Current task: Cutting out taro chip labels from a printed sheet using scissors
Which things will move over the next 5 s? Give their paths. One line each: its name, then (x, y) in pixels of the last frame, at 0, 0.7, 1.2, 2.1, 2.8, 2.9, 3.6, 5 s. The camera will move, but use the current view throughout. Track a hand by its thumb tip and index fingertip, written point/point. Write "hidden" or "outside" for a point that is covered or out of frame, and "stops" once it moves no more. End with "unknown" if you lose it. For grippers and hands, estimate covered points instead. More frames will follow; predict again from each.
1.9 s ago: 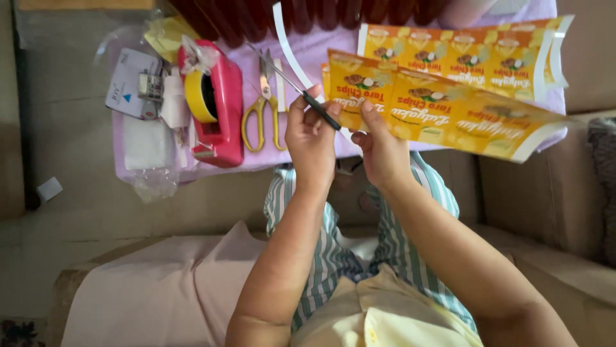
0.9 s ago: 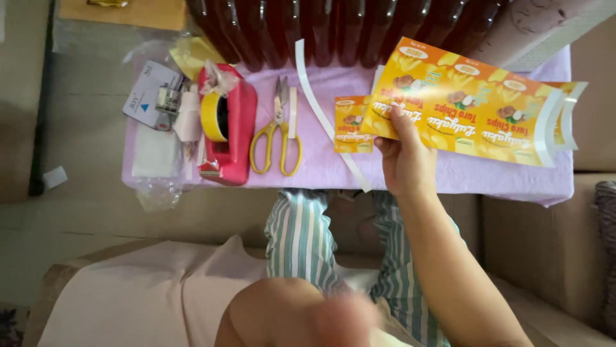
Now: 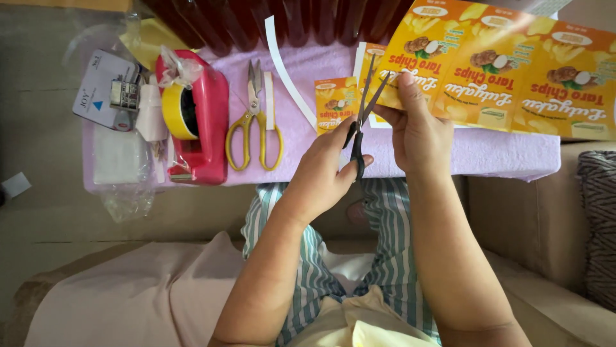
black-handled scissors: (359, 123) (357, 120) (356, 120) (352, 121) (353, 121) (353, 119) (347, 116) (341, 112)
printed sheet of taro chip labels: (501, 69) (500, 68) (500, 67) (496, 73) (497, 70) (493, 71) (488, 71) (475, 78)
left hand: (371, 160)/(356, 115) (368, 156)/(352, 115) (367, 155)/(353, 113) (363, 152)/(352, 115) (361, 154)/(353, 120) (364, 152)/(353, 118) (362, 148)/(349, 114) (357, 138)/(338, 106)
right hand: (410, 78)/(415, 70) (399, 79)/(404, 71) (399, 76)/(403, 70) (395, 76)/(403, 67) (393, 74)/(402, 67) (390, 77)/(398, 69) (379, 81)/(387, 70) (362, 94)/(372, 78)

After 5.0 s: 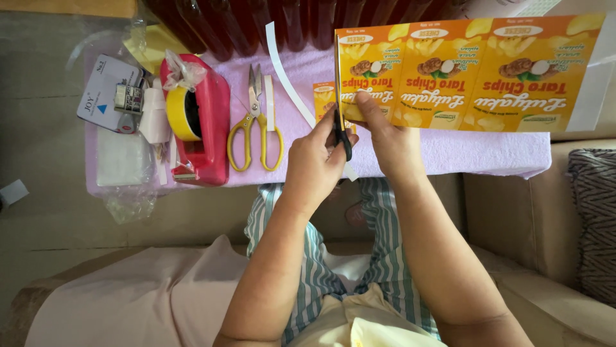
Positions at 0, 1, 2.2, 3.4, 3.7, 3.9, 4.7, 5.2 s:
black-handled scissors: (340, 110) (336, 109) (303, 104) (371, 127) (370, 126) (368, 125) stops
printed sheet of taro chip labels: (467, 75) (463, 75) (444, 78) (449, 64) (440, 64) stops
left hand: (356, 135)/(337, 105) (354, 134)/(335, 101) (334, 110)/(321, 93) (377, 162)/(368, 116) (372, 159)/(366, 114) (370, 158)/(364, 114) stops
right hand: (360, 93)/(369, 77) (354, 98)/(365, 81) (347, 101)/(364, 83) (411, 76)/(400, 91) (401, 81)/(389, 83) (399, 80)/(393, 85) (396, 80)/(397, 76) (395, 80)/(398, 75)

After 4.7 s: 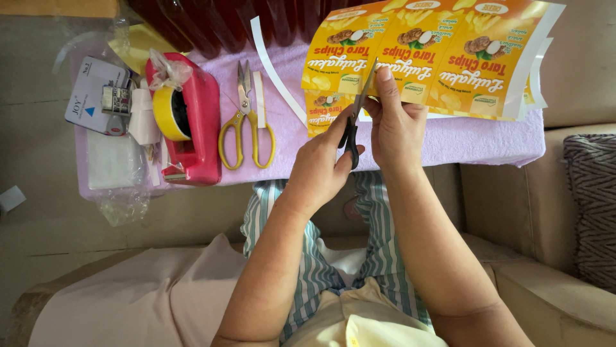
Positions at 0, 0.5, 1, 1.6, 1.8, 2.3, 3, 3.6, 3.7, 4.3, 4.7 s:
black-handled scissors: (354, 117) (353, 116) (353, 116) (347, 117) (347, 118) (343, 125) (342, 126) (343, 131) stops
printed sheet of taro chip labels: (424, 54) (423, 55) (423, 54) (412, 57) (410, 57) (400, 63) (400, 64) (398, 68) (395, 70) (413, 70) (415, 70)
left hand: (358, 151)/(350, 108) (359, 150)/(349, 109) (356, 150)/(349, 112) (361, 144)/(346, 107) (360, 144)/(345, 107) (354, 141)/(347, 121) (356, 139)/(347, 127) (356, 137)/(347, 131) (360, 137)/(349, 134) (353, 133)/(344, 122) (348, 132)/(344, 123)
right hand: (382, 72)/(384, 67) (381, 71)/(385, 66) (380, 69)/(384, 65) (363, 76)/(371, 70) (363, 75)/(371, 68) (357, 86)/(366, 78) (353, 86)/(361, 78) (349, 89)/(357, 80) (346, 90)/(353, 82) (341, 90)/(347, 82) (342, 91)/(347, 83)

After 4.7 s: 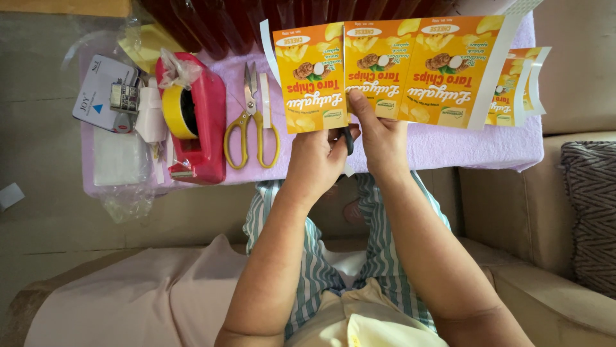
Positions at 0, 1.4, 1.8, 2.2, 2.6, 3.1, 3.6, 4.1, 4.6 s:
black-handled scissors: (346, 134) (377, 112) (373, 113) (371, 113) (370, 114) (372, 113) (370, 109) (364, 107) (362, 106)
printed sheet of taro chip labels: (422, 72) (470, 61) (468, 64) (469, 63) (470, 62) (470, 61) (459, 62) (447, 65) (445, 65)
single taro chip label: (310, 78) (334, 138) stops
left hand: (355, 132)/(351, 124) (389, 148)/(380, 89) (385, 146)/(377, 90) (379, 149)/(373, 95) (377, 148)/(373, 95) (375, 147)/(375, 97) (374, 143)/(371, 91) (374, 138)/(364, 86) (372, 135)/(362, 84)
right hand: (350, 92)/(355, 84) (399, 74)/(399, 75) (395, 76)/(396, 75) (395, 72)/(397, 70) (394, 72)/(400, 67) (394, 69)/(400, 64) (383, 74)/(391, 68) (374, 83)/(382, 77) (370, 80)/(379, 74)

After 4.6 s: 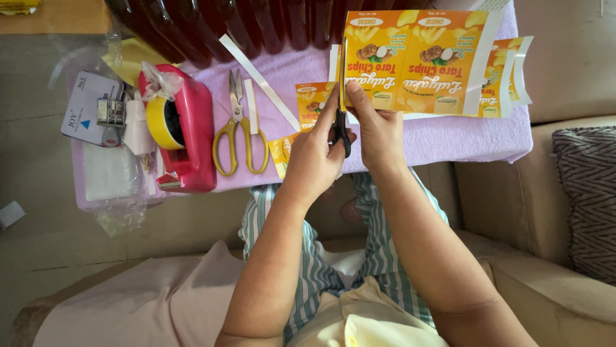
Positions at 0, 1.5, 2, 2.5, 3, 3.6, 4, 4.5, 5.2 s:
black-handled scissors: (341, 108) (330, 101) (323, 102) (319, 101) (284, 103) (282, 87) (362, 121) (358, 117) (357, 117)
printed sheet of taro chip labels: (419, 63) (397, 67) (388, 67) (383, 65) (398, 73) (385, 57) (404, 55) (396, 59) (394, 58)
left hand: (354, 137)/(339, 87) (344, 131)/(322, 80) (337, 131)/(317, 80) (336, 130)/(313, 81) (290, 97)/(298, 92) (327, 109)/(303, 86) (366, 157)/(357, 113) (357, 152)/(350, 107) (357, 152)/(352, 107)
right hand: (346, 82)/(355, 76) (331, 93)/(339, 85) (328, 93)/(335, 85) (323, 97)/(328, 96) (327, 92)/(336, 88) (392, 66)/(391, 75) (407, 66)/(393, 69) (395, 70)/(403, 57) (394, 69)/(398, 58)

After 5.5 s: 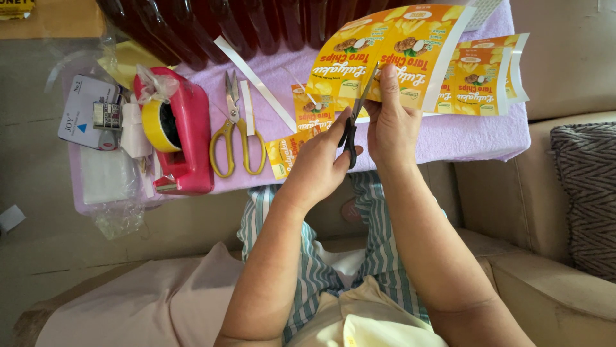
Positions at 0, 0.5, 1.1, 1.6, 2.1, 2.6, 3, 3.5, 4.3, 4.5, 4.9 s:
black-handled scissors: (352, 118) (352, 117) (352, 117) (348, 115) (345, 122) (342, 125) (341, 126) (342, 132) (339, 124) (334, 108) (332, 98)
printed sheet of taro chip labels: (389, 58) (387, 57) (384, 55) (371, 59) (363, 62) (353, 67) (351, 67) (375, 69) (370, 70) stops
left hand: (348, 153)/(349, 108) (344, 154)/(349, 109) (346, 155)/(350, 112) (357, 143)/(347, 110) (351, 144)/(347, 120) (348, 140)/(343, 135) (351, 137)/(338, 138) (353, 129)/(346, 128) (348, 119)/(341, 118) (351, 127)/(344, 129) (350, 127)/(328, 74)
right hand: (388, 70)/(394, 59) (388, 69)/(392, 61) (386, 69)/(391, 61) (372, 71)/(378, 67) (367, 74)/(375, 68) (360, 78)/(369, 70) (357, 79)/(366, 71) (350, 83)/(360, 74) (344, 85)/(354, 74) stops

